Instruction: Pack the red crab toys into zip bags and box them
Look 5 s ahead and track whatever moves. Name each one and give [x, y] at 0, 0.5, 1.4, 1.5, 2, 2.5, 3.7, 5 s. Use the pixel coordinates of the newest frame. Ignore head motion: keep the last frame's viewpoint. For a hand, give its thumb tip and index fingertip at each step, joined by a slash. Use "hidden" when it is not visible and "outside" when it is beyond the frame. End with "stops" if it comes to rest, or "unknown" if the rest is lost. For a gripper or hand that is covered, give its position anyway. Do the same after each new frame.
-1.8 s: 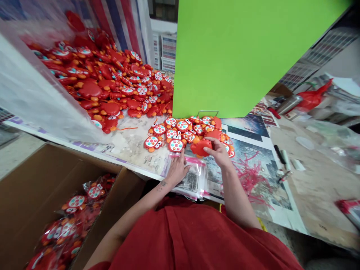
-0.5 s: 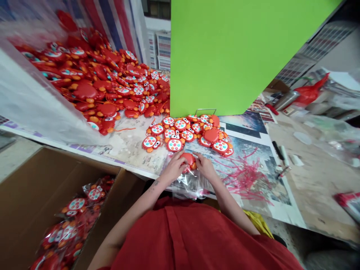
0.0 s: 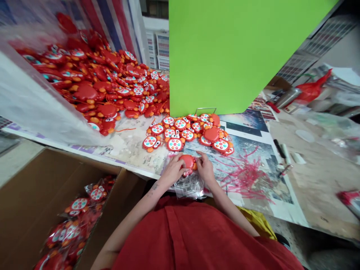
red crab toy: [188, 164] [187, 177] [187, 178] [189, 177] [189, 178] [187, 174] [5, 224] hidden
clear bag with pink strip: [188, 176] [186, 174] [186, 176] [187, 175] [187, 175] [186, 174] [7, 224] hidden
thin pink peel-off strip: hidden hidden [186, 157] [193, 158] [230, 160] hidden hidden hidden
left hand: [187, 170]/[185, 169] [180, 159]/[175, 150] [182, 164]/[187, 161] [181, 163]/[186, 160] [182, 163]/[180, 164] [178, 162]/[178, 160] [85, 169]/[81, 159] [183, 166]/[185, 165]
right hand: [198, 159]/[196, 152] [199, 156]/[197, 149] [189, 156]/[185, 151] [201, 155]/[198, 152] [230, 163]/[228, 159] [200, 163]/[198, 161] [201, 166]/[194, 161] [175, 144]/[174, 134]

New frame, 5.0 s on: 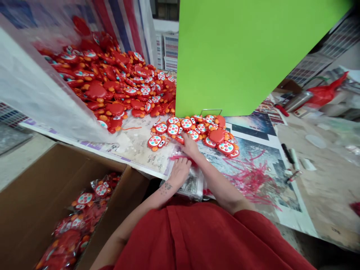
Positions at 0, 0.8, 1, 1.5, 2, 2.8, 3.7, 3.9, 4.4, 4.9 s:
red crab toy: [181, 140] [196, 156] [193, 163] [191, 166] [189, 176] [190, 180] [192, 179] stops
thin pink peel-off strip: hidden hidden hidden hidden hidden [185, 157] [231, 161] hidden hidden hidden
left hand: [187, 166]/[189, 166] [191, 168]/[190, 168] [190, 167]/[190, 166] [189, 164]/[189, 164] [185, 160]/[182, 152] [184, 165]/[189, 165] [185, 163]/[184, 165] [184, 162]/[182, 164] [182, 164]/[184, 162] [183, 164]/[181, 164]
right hand: [180, 144]/[180, 134] [198, 154]/[196, 147] [191, 154]/[186, 155] [200, 159]/[197, 157] [200, 157]/[196, 151] [187, 159]/[180, 151] [231, 161]/[228, 158] [203, 162]/[202, 163] [206, 166]/[203, 164] [204, 166]/[203, 166]

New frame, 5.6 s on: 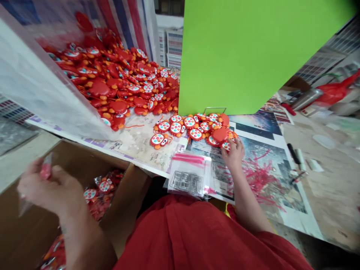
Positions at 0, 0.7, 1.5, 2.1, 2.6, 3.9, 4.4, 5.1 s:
red crab toy: [228, 146] [221, 152] [198, 159] [197, 166] [196, 169] [195, 180] stops
clear bag with pink strip: [188, 175] [191, 175] [191, 176] [192, 175] [193, 175] [193, 178] stops
thin pink peel-off strip: hidden hidden hidden hidden hidden [190, 157] [196, 158] [199, 158]
left hand: [69, 165]/[52, 153] [191, 166]/[189, 164] [193, 168]/[193, 164] [191, 163]/[191, 163] [193, 164]/[192, 166] [187, 164]/[193, 165] [191, 163]/[195, 162] [189, 163]/[193, 162]
right hand: [222, 148]/[227, 140] [220, 157]/[221, 149] [200, 156]/[197, 152] [208, 160]/[203, 157] [205, 160]/[201, 151] [191, 159]/[185, 154] [199, 160]/[196, 156] [206, 156]/[204, 155]

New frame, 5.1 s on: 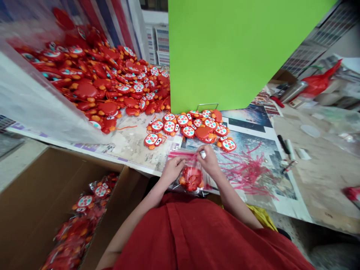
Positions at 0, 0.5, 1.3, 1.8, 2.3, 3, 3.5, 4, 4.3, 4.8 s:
red crab toy: [191, 178] [192, 177] [189, 174] [189, 174] [188, 174] [190, 171] [189, 170] hidden hidden hidden
thin pink peel-off strip: [193, 156] [236, 158] [228, 155] [234, 159] hidden hidden hidden hidden hidden hidden
left hand: [184, 161]/[188, 160] [184, 161]/[184, 160] [181, 160]/[178, 161] [181, 160]/[179, 161] [181, 162]/[179, 162] [178, 162]/[178, 162] [177, 160]/[176, 157] unknown
right hand: [200, 153]/[198, 153] [238, 157]/[235, 154] [226, 157]/[226, 153] [236, 163]/[230, 159] [205, 158]/[204, 160] [202, 161]/[201, 161] [198, 161]/[198, 157] [199, 160]/[197, 158] [198, 161]/[196, 158] [217, 146]/[224, 137]

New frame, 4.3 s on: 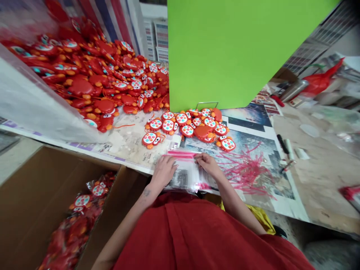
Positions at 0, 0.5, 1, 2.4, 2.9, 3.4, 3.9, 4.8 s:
red crab toy: [228, 144] [225, 144] [210, 152] [186, 160] [187, 161] [184, 176] [188, 173] [190, 176]
left hand: [175, 164]/[175, 160] [185, 163]/[184, 163] [187, 163]/[184, 150] [184, 162]/[184, 163] [183, 160]/[184, 161] [182, 159]/[182, 159] [181, 160]/[180, 160] [182, 162]/[183, 156]
right hand: [197, 161]/[195, 158] [216, 145]/[223, 137] [209, 157]/[208, 146] [185, 151]/[179, 150] [195, 156]/[191, 151] [197, 155]/[191, 148] [194, 155]/[190, 148] [187, 155]/[183, 147]

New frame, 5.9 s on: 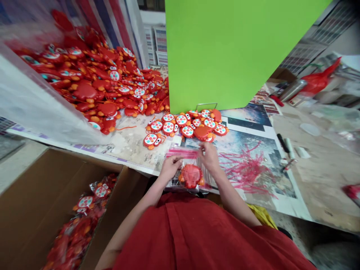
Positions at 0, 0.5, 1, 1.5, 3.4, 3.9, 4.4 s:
thin pink peel-off strip: [195, 154] [218, 152] [216, 151] [224, 155] hidden hidden hidden
right hand: [202, 151]/[199, 147] [215, 152]/[215, 147] [214, 151]/[213, 152] [221, 154]/[220, 153] [197, 160]/[193, 158] [197, 160]/[193, 157] unknown

